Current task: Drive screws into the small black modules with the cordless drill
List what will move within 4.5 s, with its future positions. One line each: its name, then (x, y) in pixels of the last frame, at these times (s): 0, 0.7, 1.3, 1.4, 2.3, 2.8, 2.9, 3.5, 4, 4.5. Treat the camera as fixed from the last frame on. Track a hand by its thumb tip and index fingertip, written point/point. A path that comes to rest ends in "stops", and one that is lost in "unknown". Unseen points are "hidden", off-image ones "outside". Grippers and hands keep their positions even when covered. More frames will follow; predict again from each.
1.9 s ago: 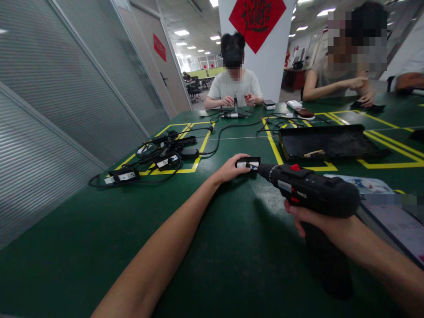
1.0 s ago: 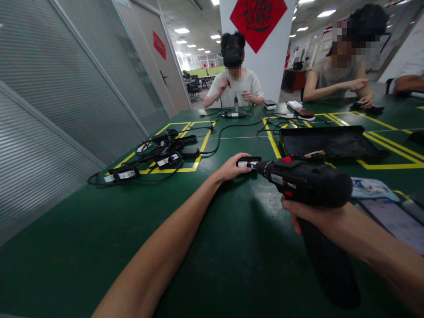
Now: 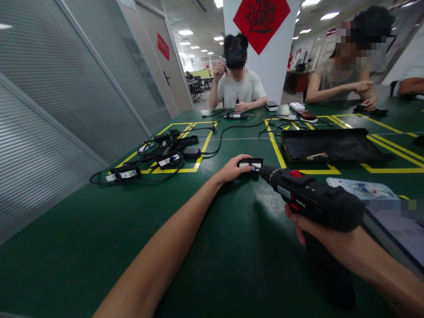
black and red cordless drill: (314, 200) (314, 199) (307, 194) (308, 194) (306, 199) (305, 199) (304, 199) (307, 198) (306, 197) (309, 199)
right hand: (291, 210)/(299, 232) (291, 209)/(299, 232) (286, 210)/(294, 232) (286, 210)/(294, 230) (288, 211)/(287, 222) (286, 212)/(290, 227) (285, 213)/(292, 228) (286, 217)/(281, 213) (289, 215)/(284, 215) (290, 216)/(285, 217)

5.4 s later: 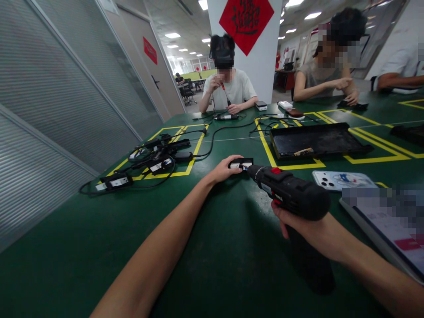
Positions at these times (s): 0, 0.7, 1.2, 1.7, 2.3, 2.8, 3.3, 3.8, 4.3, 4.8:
right hand: (275, 211)/(284, 229) (279, 208)/(277, 214) (279, 209)/(278, 218) (278, 206)/(274, 208) (277, 209)/(277, 217) (275, 209)/(282, 226) (272, 217)/(283, 234) (275, 208)/(277, 222) (275, 208)/(275, 216) (276, 208)/(275, 215)

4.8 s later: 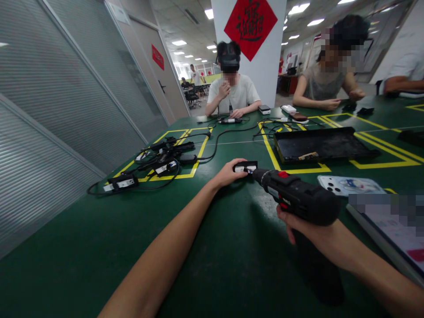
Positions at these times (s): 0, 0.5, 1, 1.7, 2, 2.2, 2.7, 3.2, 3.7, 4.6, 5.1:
right hand: (281, 212)/(280, 219) (281, 212)/(286, 227) (282, 212)/(281, 219) (283, 211)/(284, 223) (284, 212)/(279, 215) (283, 211)/(282, 219) (281, 212)/(284, 229) (281, 212)/(282, 223) (281, 210)/(280, 216) (280, 213)/(290, 236) (281, 212)/(282, 223)

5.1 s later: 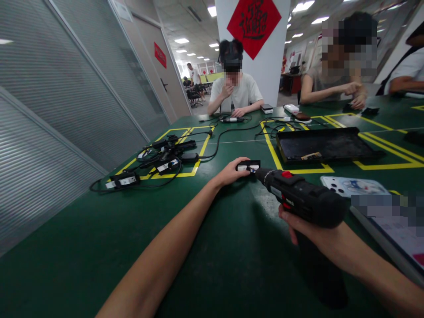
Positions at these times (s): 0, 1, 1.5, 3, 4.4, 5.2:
black and red cordless drill: (303, 198) (306, 195) (306, 195) (307, 196) (295, 189) (305, 196)
right hand: (283, 212)/(284, 224) (288, 211)/(286, 216) (287, 210)/(287, 216) (287, 209)/(296, 233) (272, 207)/(288, 236) (286, 210)/(292, 230)

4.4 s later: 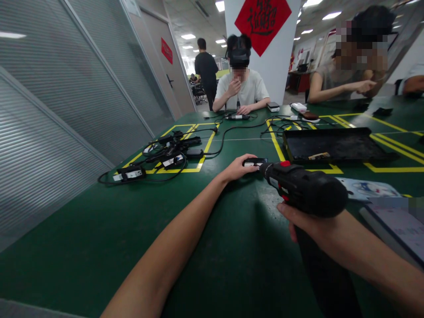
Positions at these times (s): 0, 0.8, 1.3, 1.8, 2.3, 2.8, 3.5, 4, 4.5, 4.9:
black and red cordless drill: (305, 188) (315, 195) (316, 195) (317, 194) (317, 195) stops
right hand: (280, 206)/(296, 236) (294, 209)/(300, 230) (296, 210)/(296, 216) (297, 208)/(295, 211) (296, 209)/(294, 215) (296, 210)/(292, 211) (296, 209)/(296, 219) (297, 209)/(297, 219) (296, 211)/(298, 221) (294, 211)/(299, 229)

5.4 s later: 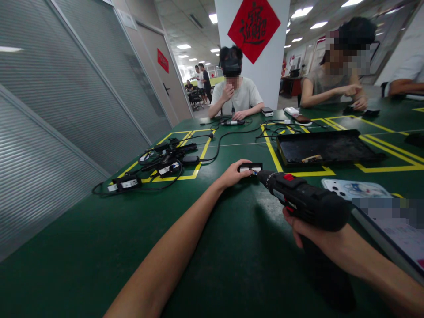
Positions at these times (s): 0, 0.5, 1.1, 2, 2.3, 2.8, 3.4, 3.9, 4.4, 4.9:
right hand: (288, 216)/(299, 239) (288, 214)/(301, 241) (287, 216)/(298, 240) (288, 215)/(297, 239) (287, 215)/(296, 238) (288, 212)/(286, 222) (288, 213)/(282, 215) (287, 213)/(282, 218) (287, 213)/(284, 219) (285, 216)/(294, 236)

